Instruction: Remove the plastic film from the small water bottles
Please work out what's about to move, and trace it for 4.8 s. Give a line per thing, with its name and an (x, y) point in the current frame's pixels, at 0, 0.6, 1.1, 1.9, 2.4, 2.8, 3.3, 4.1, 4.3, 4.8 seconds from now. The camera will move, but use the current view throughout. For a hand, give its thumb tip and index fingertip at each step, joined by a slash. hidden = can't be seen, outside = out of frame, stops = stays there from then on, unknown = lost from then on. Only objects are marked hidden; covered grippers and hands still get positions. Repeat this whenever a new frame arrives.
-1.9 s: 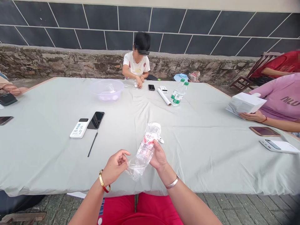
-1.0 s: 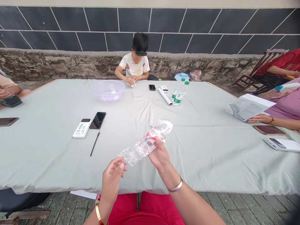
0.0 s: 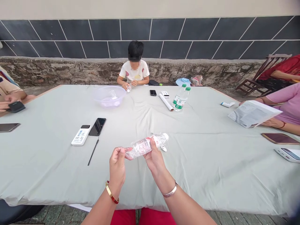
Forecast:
small water bottle with red and white label: (147, 145) (144, 149) (144, 148) (144, 148) (143, 149) (143, 148) (145, 145) (141, 144) (134, 147) (131, 145)
clear plastic film: (142, 148) (140, 152) (140, 151) (140, 150) (139, 151) (139, 151) (140, 147) (137, 148) (134, 149) (134, 146)
left hand: (123, 147)/(125, 151) (127, 154)/(128, 159) (127, 154)/(128, 157) (127, 154)/(127, 157) (127, 153)/(128, 157) (126, 153)/(127, 156) (127, 147)/(127, 151) (122, 148)/(120, 149) (134, 151)/(135, 147) (127, 146)/(134, 145)
right hand: (151, 137)/(150, 138) (144, 146)/(143, 145) (146, 144)/(145, 143) (146, 143)/(144, 144) (146, 142)/(144, 142) (146, 142)/(144, 142) (149, 140)/(147, 141) (139, 140)/(140, 139) (137, 142)/(134, 142) (141, 130)/(140, 138)

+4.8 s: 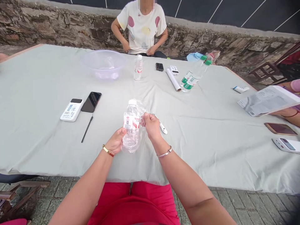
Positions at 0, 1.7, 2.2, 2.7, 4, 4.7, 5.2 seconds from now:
small water bottle with red and white label: (132, 125) (109, 115) (114, 120) (103, 123) (151, 117) (159, 113) (158, 106)
clear plastic film: (135, 127) (127, 118) (132, 121) (135, 128) (122, 129) (122, 125) (129, 130)
left hand: (127, 127)/(135, 125) (108, 105)/(116, 109) (115, 110)/(120, 115) (103, 114)/(112, 118) (110, 123)/(106, 121) (106, 131)/(105, 132) (117, 133)/(116, 135)
right hand: (144, 110)/(142, 118) (146, 109)/(148, 111) (152, 101)/(152, 103) (157, 118)/(158, 119) (148, 125)/(145, 120) (154, 120)/(155, 114) (152, 115)/(155, 109)

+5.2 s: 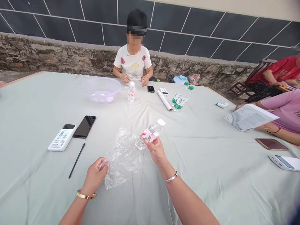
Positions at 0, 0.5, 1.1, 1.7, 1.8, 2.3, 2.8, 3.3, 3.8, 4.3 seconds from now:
small water bottle with red and white label: (150, 135) (148, 113) (149, 95) (141, 88) stops
clear plastic film: (123, 157) (126, 157) (115, 133) (111, 132) (111, 138) (116, 153) (130, 157) (112, 165) (112, 169) (110, 166)
left hand: (110, 163)/(108, 165) (109, 162)/(107, 159) (101, 121)/(101, 125) (100, 117)/(97, 116) (106, 125)/(102, 123) (113, 144)/(112, 146) (120, 172)/(123, 164) (113, 159)/(116, 150) (111, 157)/(117, 161) (107, 150)/(111, 157)
right hand: (145, 140)/(148, 133) (145, 117)/(151, 114) (147, 101)/(152, 100) (121, 149)/(118, 150) (124, 151)/(123, 153) (114, 158)/(114, 144) (133, 150)/(133, 147) (114, 174)/(111, 154) (118, 174)/(109, 160) (115, 172)/(109, 163)

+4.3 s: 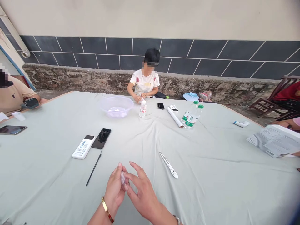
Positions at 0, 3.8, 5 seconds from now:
left hand: (122, 162)/(124, 170) (89, 188)/(91, 186) (121, 177)/(124, 174)
right hand: (128, 185)/(123, 175) (143, 174)/(147, 163) (142, 129)/(145, 125)

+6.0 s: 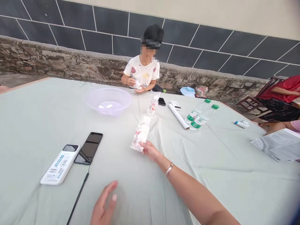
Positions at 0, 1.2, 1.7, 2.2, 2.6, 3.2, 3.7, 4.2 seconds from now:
small water bottle with red and white label: (141, 135) (149, 223) (147, 212) (150, 219) (149, 220) outside outside outside
clear plastic film: (141, 135) (148, 217) (145, 206) (148, 212) (155, 215) outside (153, 224) (157, 208)
white utility knife: (179, 186) (179, 186) (167, 177) (182, 181) (189, 178) stops
left hand: (113, 188)/(116, 179) (137, 192)/(130, 186) (137, 186)/(130, 182) (145, 187)/(136, 181) (134, 183)/(138, 183) (130, 196)/(135, 198) (116, 195)/(128, 199) (133, 202)/(135, 194)
right hand: (138, 142)/(136, 144) (153, 197)/(154, 207) (168, 182)/(169, 181) (177, 191)/(178, 181) (168, 191)/(169, 205) (193, 220)/outside (184, 207)/(186, 211) outside/(140, 210)

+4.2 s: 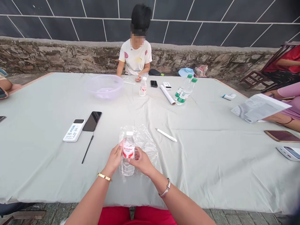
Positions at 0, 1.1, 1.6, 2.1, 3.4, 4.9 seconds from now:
small water bottle with red and white label: (128, 153) (146, 115) (146, 115) (147, 115) (132, 74) (132, 74)
clear plastic film: (140, 147) (117, 148) (128, 148) (121, 147) (108, 88) (108, 88)
left hand: (123, 142)/(126, 141) (110, 157)/(103, 160) (126, 134)/(130, 146) (118, 141)/(120, 137) (111, 93)/(110, 93) unknown
right hand: (127, 160)/(129, 150) (120, 164)/(118, 139) (126, 145)/(128, 143) (145, 125)/(150, 120) (128, 123)/(127, 115) (141, 91)/(148, 89)

